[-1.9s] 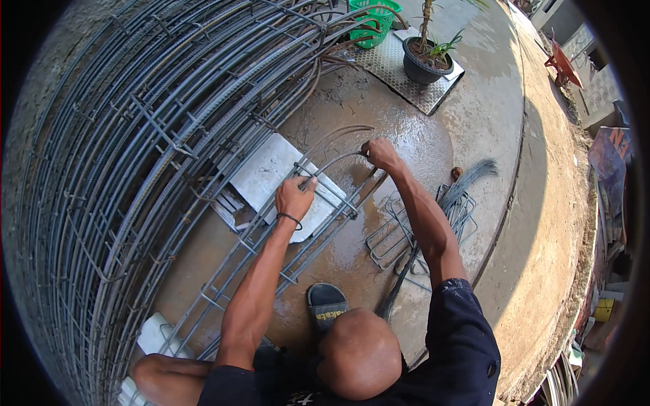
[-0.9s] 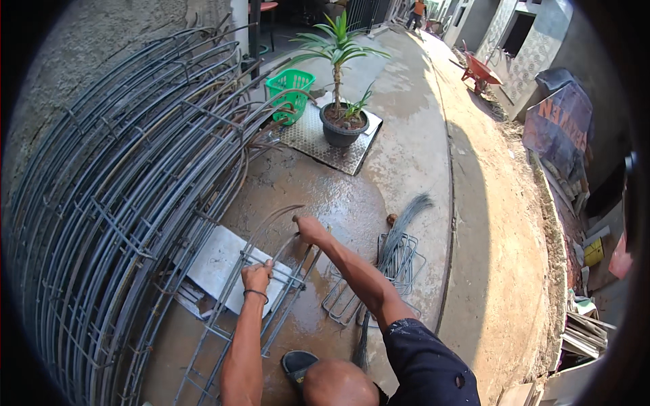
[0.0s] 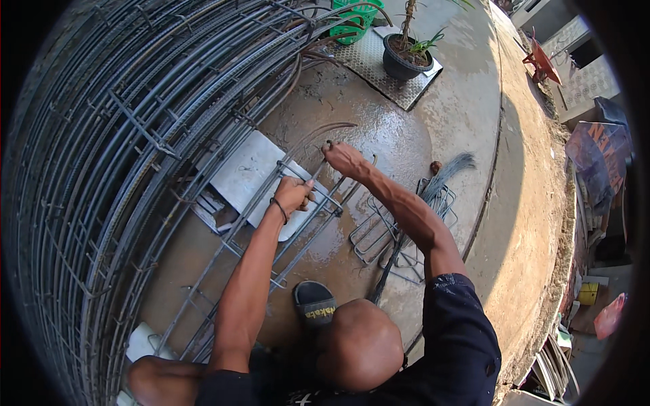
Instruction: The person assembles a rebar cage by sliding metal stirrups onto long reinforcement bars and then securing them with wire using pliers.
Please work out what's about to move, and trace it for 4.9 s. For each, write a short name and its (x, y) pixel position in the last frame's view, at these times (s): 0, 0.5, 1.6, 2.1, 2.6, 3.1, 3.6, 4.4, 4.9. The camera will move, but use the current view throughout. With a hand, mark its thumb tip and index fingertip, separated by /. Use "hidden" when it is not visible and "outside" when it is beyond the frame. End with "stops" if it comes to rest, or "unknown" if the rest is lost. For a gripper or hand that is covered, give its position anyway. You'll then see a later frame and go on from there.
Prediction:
hooked steel rebar rod: (316, 175) (320, 168) (323, 169) (323, 168) (326, 170) (289, 222) stops
thin strand of tie wire: hidden hidden hidden hidden hidden hidden (440, 196) (463, 159) (359, 170)
left hand: (314, 181)/(315, 193) (311, 180)/(311, 189) (306, 174)/(306, 184) (310, 176)/(310, 185) (313, 177)/(310, 190) (350, 229)/(349, 218) (371, 290)/(386, 269) (441, 161)/(435, 149) (336, 93)/(357, 117)
right hand: (330, 155)/(331, 153) (345, 154)/(337, 142) (413, 252)/(414, 251) (407, 234)/(404, 238) (390, 206)/(394, 206) (422, 204)/(422, 214) (455, 178)/(454, 181) (540, 90)/(524, 80) (394, 165)/(379, 132)

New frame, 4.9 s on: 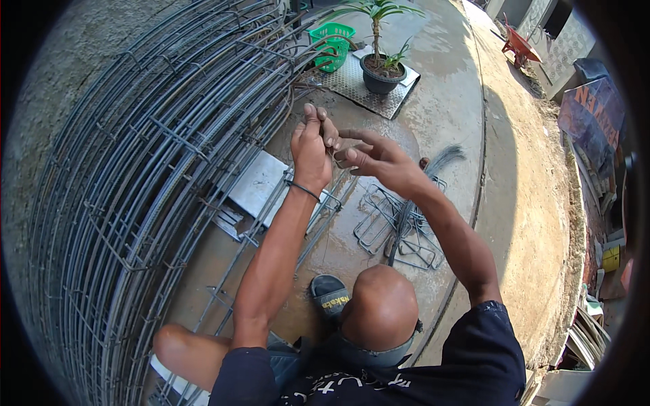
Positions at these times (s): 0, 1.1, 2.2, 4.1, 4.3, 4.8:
thin strand of tie wire: (334, 154) (294, 168) hidden (137, 369) (159, 375) (155, 383)
left hand: (309, 106)/(326, 119) (223, 90)/(241, 93) (37, 174)/(42, 154) (124, 366)/(119, 355) (137, 370)/(133, 364) (133, 375)/(136, 358)
right hand: (354, 143)/(347, 128) (342, 195)/(335, 205) (329, 101)/(321, 103) (153, 372)/(141, 376) (145, 356)/(131, 358) (120, 349)/(114, 342)

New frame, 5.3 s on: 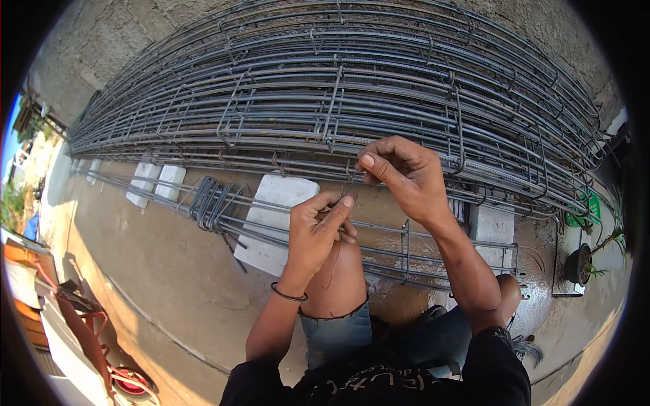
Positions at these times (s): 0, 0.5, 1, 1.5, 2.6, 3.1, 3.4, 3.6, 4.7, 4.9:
thin strand of tie wire: (340, 218) (343, 220) (348, 225) (320, 209) (345, 196) (223, 203) hidden hidden (505, 237) (513, 276)
black long-handled pliers: (235, 255) (235, 255) (235, 255) (235, 255) (235, 255) (235, 255) (241, 243) (221, 260) (514, 333) (505, 326)
left hand: (349, 200)/(352, 199) (344, 195)/(348, 198) (353, 196)/(358, 203) (280, 152)/(296, 154) (295, 125)/(322, 129) (220, 199)/(232, 201) (233, 240)/(232, 247) (216, 251)/(218, 257) (507, 239)/(509, 246) (513, 266)/(516, 271)
right hand: (367, 159)/(364, 153) (372, 167)/(373, 171) (368, 177)/(369, 166) (329, 243)/(330, 221) (371, 220)/(368, 214) (348, 209)/(333, 186) (381, 204)/(377, 191) (393, 206)/(389, 194) (515, 333)/(518, 341) (507, 330)/(517, 321)

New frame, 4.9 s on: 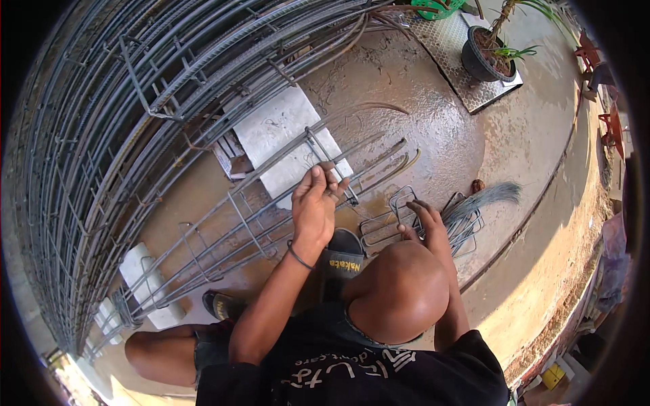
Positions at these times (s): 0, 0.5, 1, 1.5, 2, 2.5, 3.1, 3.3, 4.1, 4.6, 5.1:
thin strand of tie wire: (332, 178) (373, 207) (344, 163) (346, 156) (339, 158) (339, 160) (334, 163) (332, 166) (333, 158) (330, 155) (326, 149)
left hand: (318, 167)/(333, 167) (358, 183)/(367, 185) (316, 144)/(316, 132) (336, 140)/(334, 136) (328, 151)/(321, 149) (320, 175)/(321, 173) (338, 185)/(336, 171) (337, 186)/(330, 180) (333, 158)/(337, 156) (329, 153)/(316, 141) (336, 155)/(330, 139)
right hand: (405, 230)/(417, 206) (391, 216)/(382, 221) (369, 166)/(364, 168) (351, 163)/(350, 161) (356, 171)/(345, 164) (354, 163)/(360, 160) (331, 146)/(336, 144) (329, 147)/(334, 145) (327, 152)/(340, 147) (335, 148)/(342, 156) (330, 145)/(345, 148)

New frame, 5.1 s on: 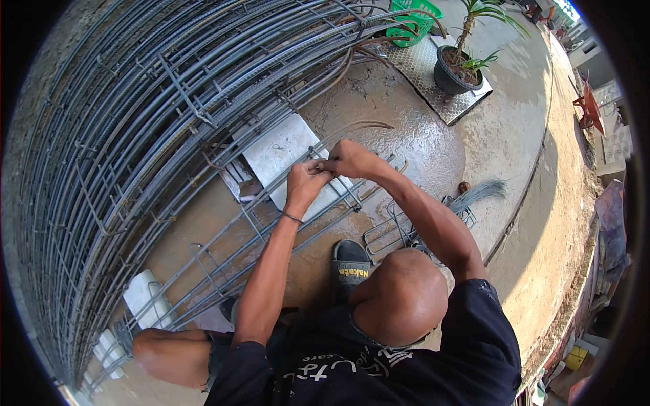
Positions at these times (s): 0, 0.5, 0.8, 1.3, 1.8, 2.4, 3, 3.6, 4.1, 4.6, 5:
thin strand of tie wire: (323, 168) (329, 170) (327, 179) (342, 185) (332, 178) (349, 182) (335, 179) stops
black long-handled pliers: hidden hidden hidden hidden hidden (393, 242) (393, 242) (406, 249) (410, 226) (440, 210) (330, 206)
left hand: (332, 172)/(325, 160) (328, 164)/(324, 163) (322, 175)/(320, 177) (352, 189)/(358, 189) (327, 172)/(325, 170) (346, 172)/(338, 176) (335, 181)/(333, 187) (347, 185)/(341, 178) (339, 191)/(337, 186) (342, 183)/(338, 178) (334, 186)/(333, 180)
right hand: (326, 165)/(339, 167) (331, 182)/(335, 177) (335, 175)/(341, 182) (332, 169)/(348, 175) (338, 169)/(349, 179) (375, 194)/(392, 204) (410, 277)/(436, 254) (424, 290)/(435, 276) (433, 257)/(446, 238) (460, 231)/(462, 223) (381, 237)/(362, 224)

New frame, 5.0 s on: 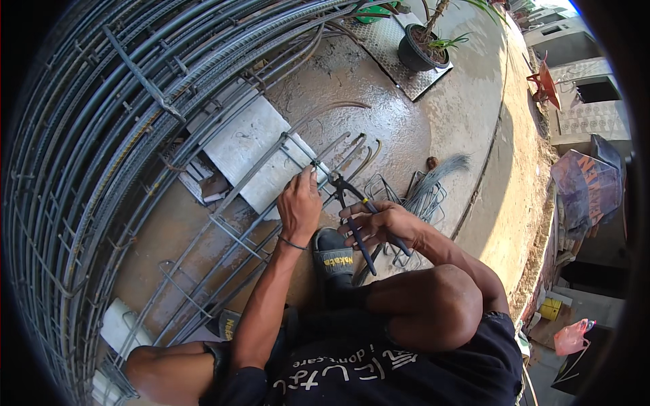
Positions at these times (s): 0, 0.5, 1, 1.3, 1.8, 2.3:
black long-handled pliers: (354, 211) (325, 203) (316, 196) (337, 158) (296, 205) (318, 168)
left hand: (313, 174)/(310, 167) (317, 176)/(314, 173) (322, 175)/(328, 181) (330, 145)/(356, 142) (341, 155)/(343, 161) (334, 135)/(338, 149)
right hand: (372, 225)/(348, 212) (351, 221)/(325, 205) (352, 206)/(348, 208) (375, 172)/(363, 154) (356, 217)/(365, 226) (373, 164)/(369, 146)

